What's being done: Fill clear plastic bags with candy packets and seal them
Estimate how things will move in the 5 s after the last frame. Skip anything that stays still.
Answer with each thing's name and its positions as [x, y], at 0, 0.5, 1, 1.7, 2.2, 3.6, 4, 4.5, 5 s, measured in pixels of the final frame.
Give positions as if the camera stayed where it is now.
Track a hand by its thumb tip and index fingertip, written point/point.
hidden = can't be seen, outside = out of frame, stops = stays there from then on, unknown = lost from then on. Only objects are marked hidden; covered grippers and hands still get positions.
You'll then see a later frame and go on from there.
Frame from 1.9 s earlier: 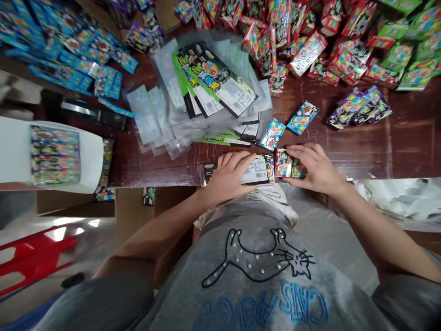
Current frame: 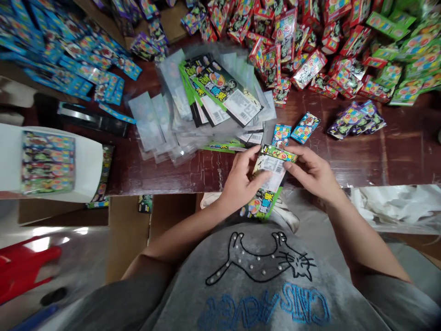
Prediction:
clear bag with green-black card: [265, 184] [255, 191] [252, 192] [250, 193] [241, 186] [260, 184] stops
white sticker sheet: hidden hidden hidden outside outside [329, 203] [332, 188] [337, 185] [341, 184]
left hand: [270, 175]/[261, 148] [251, 173]/[247, 164] [245, 164]/[246, 158] [251, 167]/[248, 162] [230, 157]/[227, 157] [311, 161]/[303, 156] [321, 154]/[308, 158] [327, 155]/[318, 153] [332, 147]/[312, 154]
right hand: [285, 169]/[282, 151] [268, 173]/[266, 161] [270, 172]/[268, 160] [264, 173]/[262, 171] outside [335, 167]/[336, 167] [343, 166]/[341, 166] [361, 160]/[353, 167] [342, 157]/[340, 161]

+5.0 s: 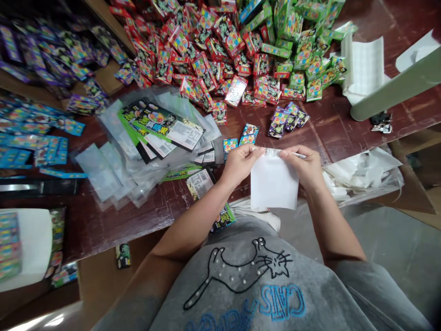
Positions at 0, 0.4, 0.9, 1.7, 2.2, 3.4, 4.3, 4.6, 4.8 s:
clear bag with green-black card: [209, 199] [209, 199] [209, 199] [199, 216] [188, 228] [182, 232] [185, 237] [196, 233] [196, 235]
left hand: [267, 149]/[257, 159] [268, 152]/[262, 145] [273, 172]/[281, 164] [199, 191]/[206, 185] [198, 199]/[200, 191] [189, 217]/[178, 195] [176, 210]/[178, 211] [180, 220]/[181, 216] [184, 218]/[185, 215]
right hand: [279, 154]/[283, 157] [289, 152]/[291, 156] [290, 153]/[286, 153] [216, 181]/[212, 163] [206, 193]/[184, 166] [203, 204]/[209, 170] [185, 207]/[191, 166] [187, 210]/[184, 183] [185, 222]/[191, 215]

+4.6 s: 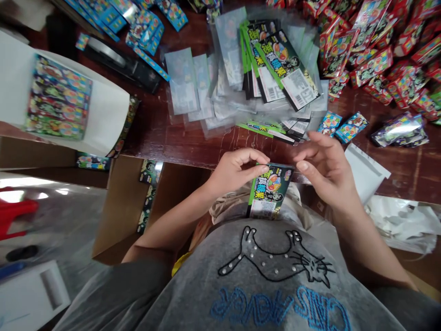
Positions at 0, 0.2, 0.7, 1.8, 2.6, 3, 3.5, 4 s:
clear bag with green-black card: [269, 190] [270, 192] [258, 184] [158, 140] stops
clear bag with green-black card: [286, 66] [286, 66] [286, 66] [278, 132] [269, 145] [265, 145] [308, 149] [308, 149]
blue candy packet: [351, 128] [351, 128] [351, 128] [351, 128] [351, 128] [351, 128] [352, 132] [288, 172]
purple candy packet: hidden hidden hidden hidden [404, 125] [404, 125] [405, 123] [328, 165]
left hand: [269, 170]/[265, 167] [272, 171]/[269, 169] [247, 161]/[248, 152] [289, 114]/[285, 121] [266, 147]/[261, 145] [255, 147]/[247, 142] [340, 141]/[389, 105] [295, 176]/[321, 144]
right hand: [299, 165]/[303, 137] [281, 176]/[286, 172] [269, 162]/[258, 149] [295, 107]/[291, 74] [269, 145]/[271, 144] [316, 140]/[319, 110] [401, 137]/[398, 109] [312, 169]/[322, 161]

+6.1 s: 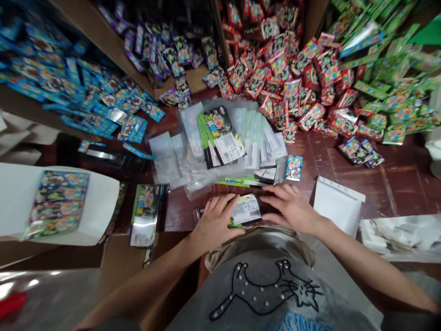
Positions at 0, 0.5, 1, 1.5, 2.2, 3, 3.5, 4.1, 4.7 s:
clear bag with green-black card: [234, 211] [229, 213] [229, 213] [229, 213] [229, 213] [229, 213] [234, 214] [230, 219] [237, 213]
red candy packet: hidden hidden [285, 140] [288, 195] [284, 183] [283, 206] [280, 202] [277, 203] [264, 212]
green candy packet: hidden hidden hidden hidden [321, 205] [303, 202] [297, 202] [291, 205] [273, 212]
left hand: [242, 228]/[241, 197] [258, 104]/[259, 75] [285, 152]/[300, 109] [287, 216]/[288, 172] [281, 195]/[288, 195] [280, 207]/[277, 185] [280, 214]/[282, 182] [270, 226]/[266, 179] [245, 228]/[245, 198]
right hand: [265, 216]/[262, 197] [280, 125]/[272, 98] [312, 130]/[321, 79] [374, 93]/[406, 91] [312, 215]/[318, 207] [299, 214]/[302, 186] [299, 221]/[295, 192] [283, 217]/[276, 185] [272, 228]/[263, 195]

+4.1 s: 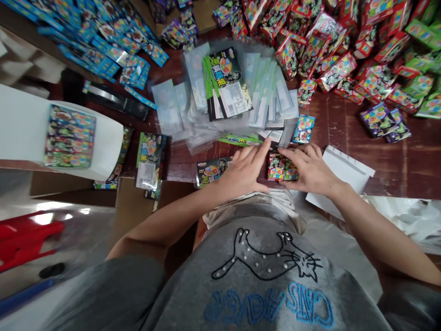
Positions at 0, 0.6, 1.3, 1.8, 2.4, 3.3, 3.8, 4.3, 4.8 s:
clear bag with green-black card: [226, 172] [235, 172] [254, 168] [277, 177] [270, 182] [263, 184] [262, 187] [272, 188] [306, 191]
red candy packet: [276, 166] [261, 173] hidden hidden hidden hidden hidden hidden hidden
green candy packet: [291, 169] [271, 173] [284, 167] hidden hidden hidden hidden hidden hidden
left hand: [266, 188]/[269, 137] [241, 187]/[245, 159] [260, 184]/[263, 153] [272, 166]/[272, 148] [265, 158]/[262, 148] [257, 168]/[258, 156] [258, 162]/[259, 154] [275, 161]/[273, 164] [323, 176]/[322, 179]
right hand: [280, 181]/[278, 148] [268, 189]/[263, 154] [286, 182]/[278, 155] [297, 166]/[293, 157] [288, 169]/[291, 155] [284, 166]/[289, 159] [281, 171]/[277, 166] [289, 165]/[288, 167] [351, 157]/[354, 146]

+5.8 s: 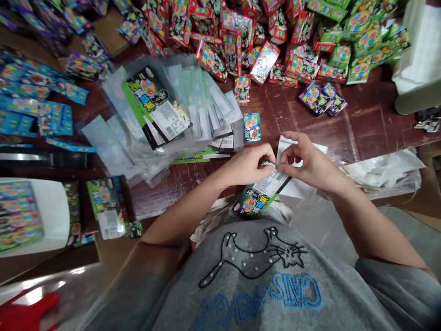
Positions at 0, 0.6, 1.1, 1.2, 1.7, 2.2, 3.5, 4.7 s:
clear bag with green-black card: [262, 192] [200, 174] [213, 206] [216, 206] [212, 219] [212, 220] [94, 210] [45, 220]
clear bag with green-black card: [158, 105] [158, 105] [158, 105] [158, 105] [158, 105] [158, 105] [158, 105] [95, 52]
left hand: [268, 169]/[272, 166] [166, 176]/[146, 157] [211, 193]/[200, 175] [215, 196]/[205, 179] [203, 194]/[203, 184] [210, 185]/[212, 186] [57, 188]/[55, 180] [111, 94]/[104, 77]
right hand: [277, 169]/[279, 136] [251, 180]/[266, 136] [226, 180]/[239, 151] [228, 183]/[239, 152] [226, 192]/[233, 149] [221, 185]/[229, 144] [222, 142]/[221, 97] [205, 117]/[200, 82]

